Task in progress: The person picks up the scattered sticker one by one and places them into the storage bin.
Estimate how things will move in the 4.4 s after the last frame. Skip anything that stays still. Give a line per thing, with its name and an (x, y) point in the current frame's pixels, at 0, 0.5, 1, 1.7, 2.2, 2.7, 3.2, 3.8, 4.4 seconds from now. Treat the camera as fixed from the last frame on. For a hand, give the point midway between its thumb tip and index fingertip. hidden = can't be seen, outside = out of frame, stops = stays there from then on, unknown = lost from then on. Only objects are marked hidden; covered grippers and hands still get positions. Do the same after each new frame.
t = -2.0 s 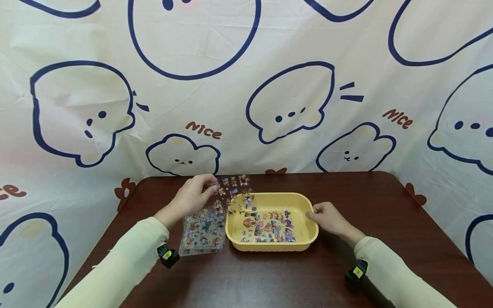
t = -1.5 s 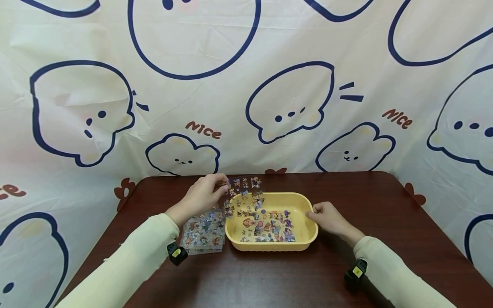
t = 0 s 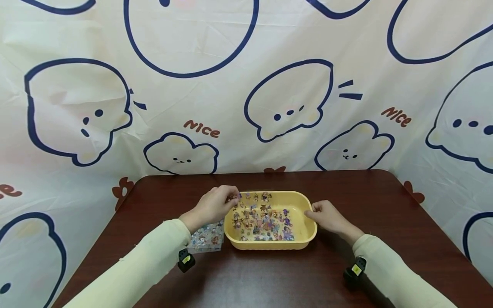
clear sticker sheet with purple cartoon figures: (253, 212) (255, 218) (255, 220) (254, 220) (254, 221) (255, 221) (256, 222) (260, 226) (260, 226)
left hand: (235, 201) (237, 207) (236, 211) (234, 210) (234, 209) (237, 205) stops

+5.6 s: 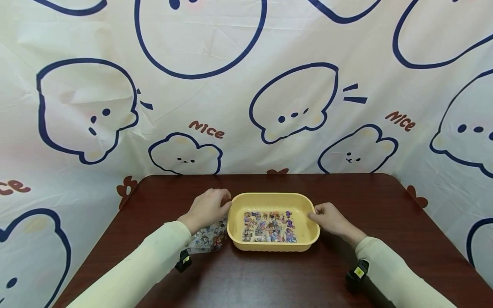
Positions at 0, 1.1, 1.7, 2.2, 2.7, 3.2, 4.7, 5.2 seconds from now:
left hand: (226, 202) (216, 208) (211, 213) (205, 217) (201, 219) stops

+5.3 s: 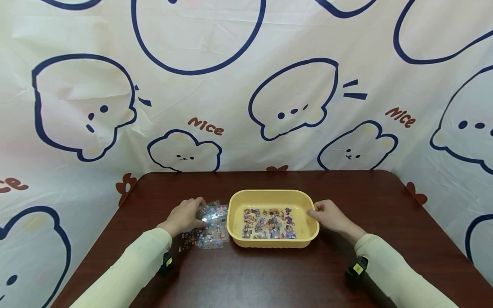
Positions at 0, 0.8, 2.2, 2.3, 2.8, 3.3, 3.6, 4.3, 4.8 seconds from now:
clear sticker sheet with blue and orange figures: (210, 224) (208, 223) (208, 219) (207, 217) (206, 211) (205, 208) (205, 208) (203, 202) (203, 198)
left hand: (200, 215) (196, 209) (196, 203) (196, 202) (193, 197) (192, 195) (191, 194) (188, 190) (187, 187)

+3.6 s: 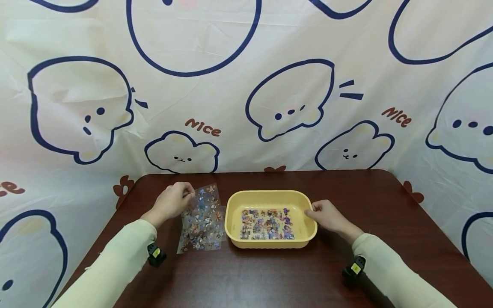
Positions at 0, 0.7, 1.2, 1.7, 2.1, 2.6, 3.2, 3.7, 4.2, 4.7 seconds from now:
clear sticker sheet with blue and orange figures: (203, 209) (201, 203) (201, 200) (201, 197) (202, 195) (204, 193) (214, 192) (222, 192) (232, 194) (238, 195)
left hand: (188, 196) (186, 192) (185, 189) (184, 187) (185, 183) (188, 180) (199, 180) (208, 182) (217, 184) (223, 185)

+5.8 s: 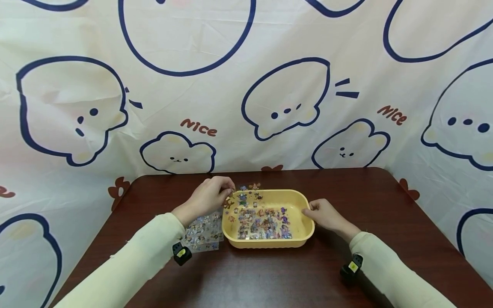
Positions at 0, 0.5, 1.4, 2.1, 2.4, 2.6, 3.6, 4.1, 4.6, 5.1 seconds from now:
clear sticker sheet with blue and orange figures: (244, 205) (247, 213) (250, 219) (251, 220) (251, 219) (251, 219) (252, 221) (258, 224) stops
left hand: (228, 191) (231, 200) (237, 205) (241, 206) (241, 203) (240, 202) (239, 205) (238, 203) (234, 197) (227, 195)

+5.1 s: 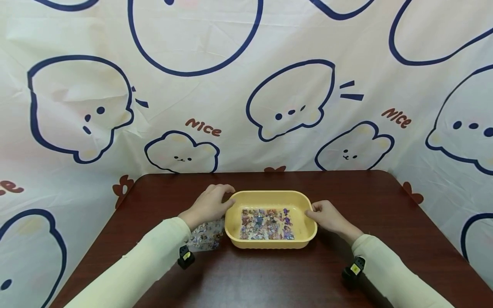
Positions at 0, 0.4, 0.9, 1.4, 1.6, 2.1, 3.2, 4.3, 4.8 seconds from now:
left hand: (231, 195) (223, 192) (213, 201) (209, 212) (208, 213) (206, 221) (205, 218) (202, 216) (199, 213)

